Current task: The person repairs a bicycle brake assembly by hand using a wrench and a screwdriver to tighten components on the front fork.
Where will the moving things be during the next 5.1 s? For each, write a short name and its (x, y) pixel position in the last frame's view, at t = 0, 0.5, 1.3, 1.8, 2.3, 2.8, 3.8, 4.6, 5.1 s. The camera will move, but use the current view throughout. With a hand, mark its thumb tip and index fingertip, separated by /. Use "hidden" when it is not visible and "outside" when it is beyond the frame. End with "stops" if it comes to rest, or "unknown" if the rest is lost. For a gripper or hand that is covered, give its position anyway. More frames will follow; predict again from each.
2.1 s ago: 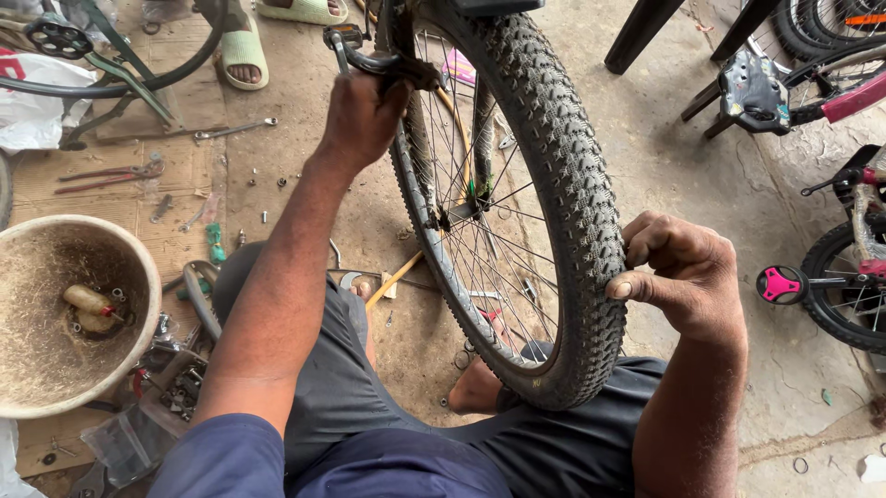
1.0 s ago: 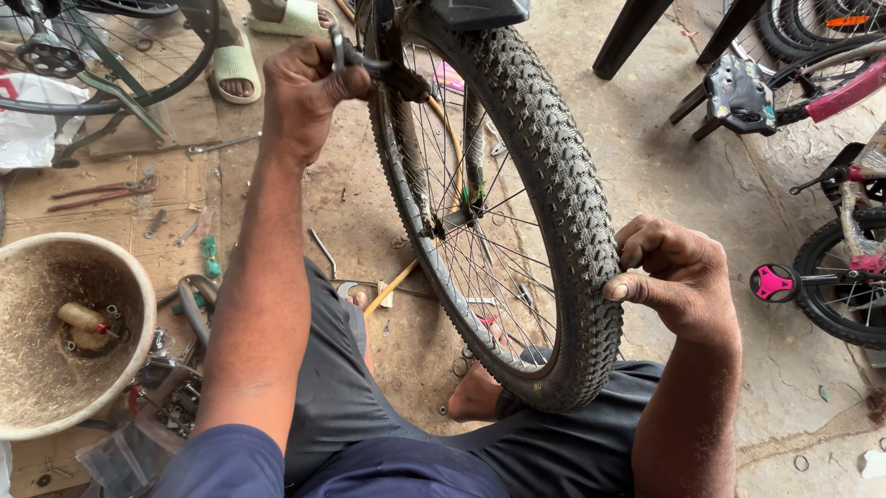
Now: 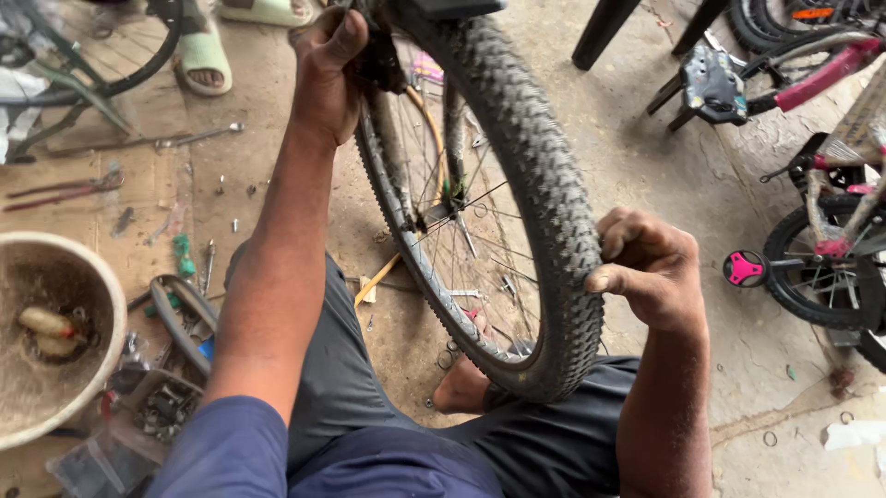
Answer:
bicycle front wheel with knobby tire: (478, 201) (409, 223) (347, 187) (386, 163) (400, 162) (390, 159) (357, 160) (344, 166) (344, 166)
black curved brake arm: (371, 41) (298, 60) hidden hidden hidden hidden hidden hidden hidden
black curved brake arm: hidden (451, 129) (451, 129) (451, 129) (449, 105) (450, 48) (461, 56) (453, 102) (457, 94)
left hand: (353, 20)/(376, 12) (297, 85)/(281, 72) (270, 154)/(207, 83) (318, 103)/(259, 47) (289, 105)/(261, 92) (296, 116)/(271, 103) (293, 123)/(264, 108) (395, 103)/(390, 93) (424, 92)/(429, 65)
right hand: (591, 287)/(612, 262) (429, 333)/(463, 317) (448, 163)/(456, 132) (499, 114)/(503, 90) (479, 145)/(473, 122) (473, 19)/(478, 32) (478, 46)/(485, 1) (440, 99)/(448, 93) (436, 99)/(438, 83)

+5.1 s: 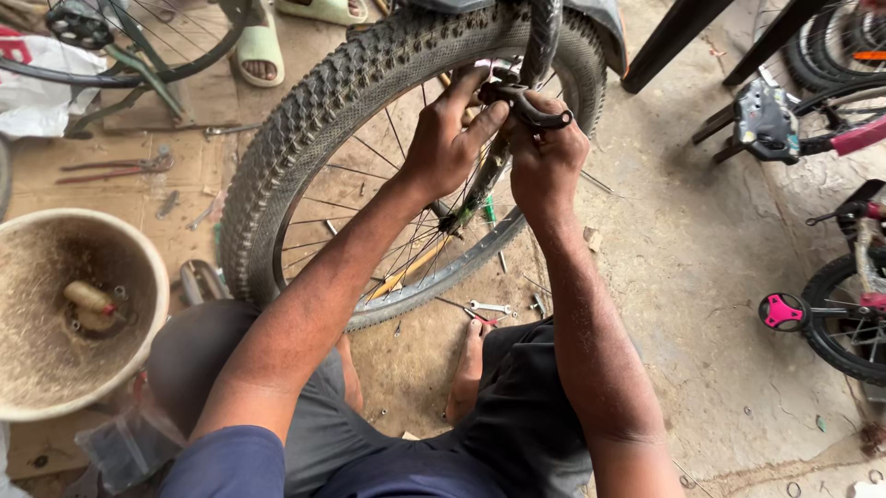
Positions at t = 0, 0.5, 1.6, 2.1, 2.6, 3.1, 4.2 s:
black curved brake arm: (526, 108) (549, 98) (544, 82) (537, 85) (541, 86) (542, 85) (535, 88)
left hand: (503, 107)/(506, 77) (510, 78)/(525, 97) (488, 82)/(502, 93) (479, 93)/(493, 91) (478, 86)/(492, 87) (483, 84)/(492, 87) (488, 78)/(504, 78)
right hand: (511, 113)/(515, 97) (523, 102)/(522, 91) (520, 100)/(522, 90) (518, 105)/(521, 94) (516, 101)/(522, 89) (513, 102)/(517, 88) (518, 107)/(517, 80)

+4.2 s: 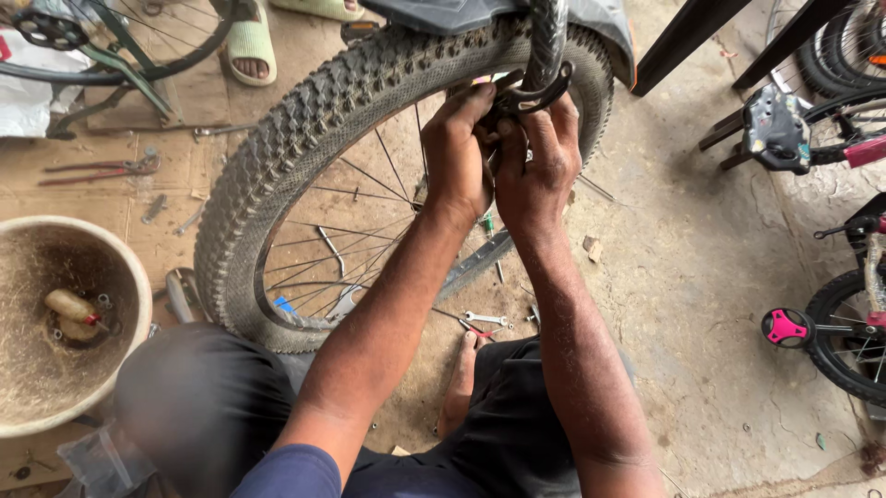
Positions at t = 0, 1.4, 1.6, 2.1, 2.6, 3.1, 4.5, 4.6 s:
left hand: (484, 91)/(501, 90) (486, 96)/(495, 95) (464, 85)/(479, 88) (447, 102)/(471, 100) (496, 80)/(513, 99) (475, 81)/(481, 95) (487, 76)/(512, 95) (489, 76)/(514, 91)
right hand: (515, 122)/(514, 94) (510, 116)/(507, 106) (510, 116)/(513, 102) (509, 115)/(507, 102) (518, 112)/(512, 97) (515, 113)/(513, 104) (517, 123)/(524, 126) (516, 120)/(520, 129)

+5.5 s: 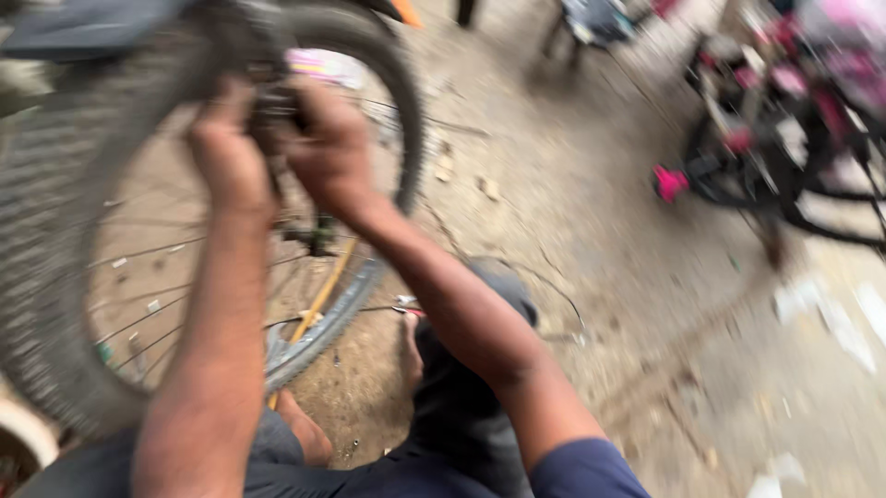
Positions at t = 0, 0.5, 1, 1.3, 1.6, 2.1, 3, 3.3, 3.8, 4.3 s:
black curved brake arm: (274, 105) (301, 88) (307, 98) (305, 98) (307, 104) (297, 102) (308, 130) (313, 132) (306, 131) (305, 131)
left hand: (224, 74)/(249, 79) (250, 82)/(277, 82) (239, 87)/(274, 90) (236, 87)/(280, 92) (230, 87)/(276, 90) (228, 89)/(270, 83) (226, 91)/(266, 89) (235, 89)/(275, 94) (230, 90)/(265, 92) (228, 87)/(262, 88)
right hand: (269, 115)/(278, 95) (292, 113)/(294, 112) (291, 120)/(306, 122) (298, 114)/(295, 122) (300, 118)/(291, 114) (297, 121)/(300, 132) (294, 137)/(293, 119) (292, 137)/(306, 131) (287, 132)/(301, 121) (289, 133)/(298, 127)

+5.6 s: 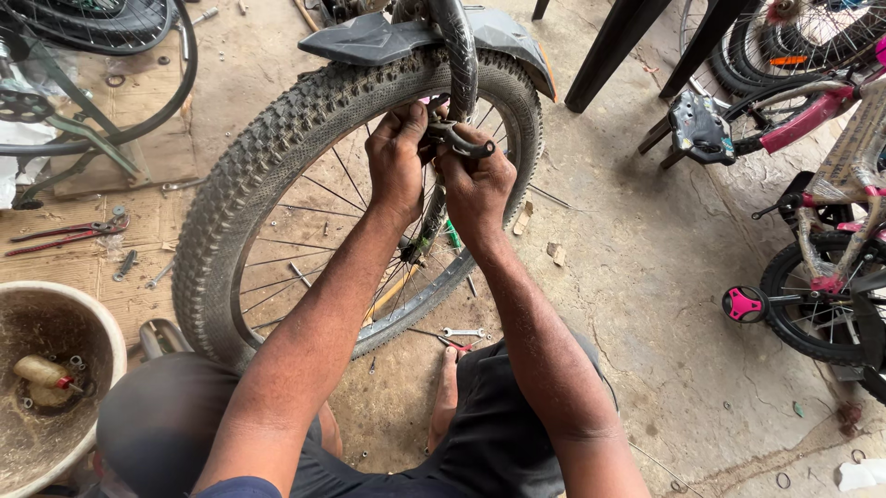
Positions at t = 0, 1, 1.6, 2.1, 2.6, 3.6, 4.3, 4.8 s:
black curved brake arm: (460, 141) (456, 141) (457, 142) (457, 144) (455, 138) (465, 157) (470, 132) (461, 108)
left hand: (416, 105)/(435, 111) (419, 109)/(430, 112) (420, 112)/(428, 104) (417, 110)/(426, 115) (394, 125)/(409, 119) (447, 297)/(454, 317) (448, 331)/(443, 335) (354, 165)/(354, 174)
right hand: (443, 146)/(448, 128) (431, 143)/(439, 127) (434, 141)/(443, 129) (429, 142)/(441, 134) (432, 143)/(451, 121) (454, 177)/(462, 160) (497, 142)/(492, 143) (482, 108)/(510, 76)

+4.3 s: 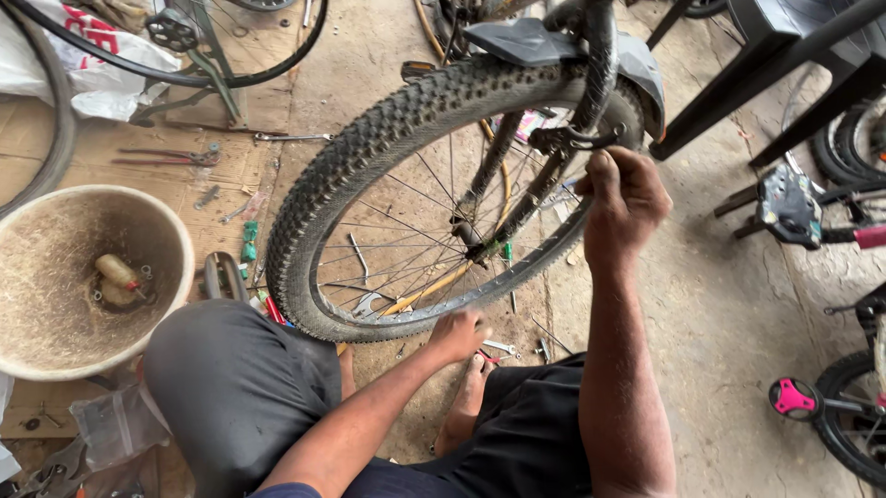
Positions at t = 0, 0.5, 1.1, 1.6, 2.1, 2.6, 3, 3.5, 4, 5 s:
bicycle front wheel with knobby tire: (450, 205) (450, 205) (466, 199) (463, 194) (461, 195) (461, 195) (459, 197) (445, 221) (512, 278) (520, 227)
black curved brake arm: hidden hidden hidden hidden hidden hidden hidden hidden (479, 135) (508, 47)
black curved brake arm: (579, 140) (574, 115) (582, 123) (580, 127) (580, 132) (581, 128) (578, 119) (587, 128) (641, 125) (627, 92)
left hand: (485, 331)/(479, 333) (474, 141)/(469, 150) (423, 129)/(398, 88) (426, 130)/(403, 86) (423, 131)/(399, 87) (423, 126)/(401, 93) (400, 141)/(381, 97) (392, 186)/(376, 182) (474, 175)/(462, 184) (493, 50)/(501, 42)
right hand: (602, 155)/(597, 155) (598, 119)/(631, 95) (601, 131)/(594, 151) (555, 130)/(553, 130) (537, 141)/(550, 136) (577, 131)/(591, 118) (571, 125)/(585, 97) (579, 132)/(580, 112) (639, 136)/(608, 119) (621, 105)/(590, 83)

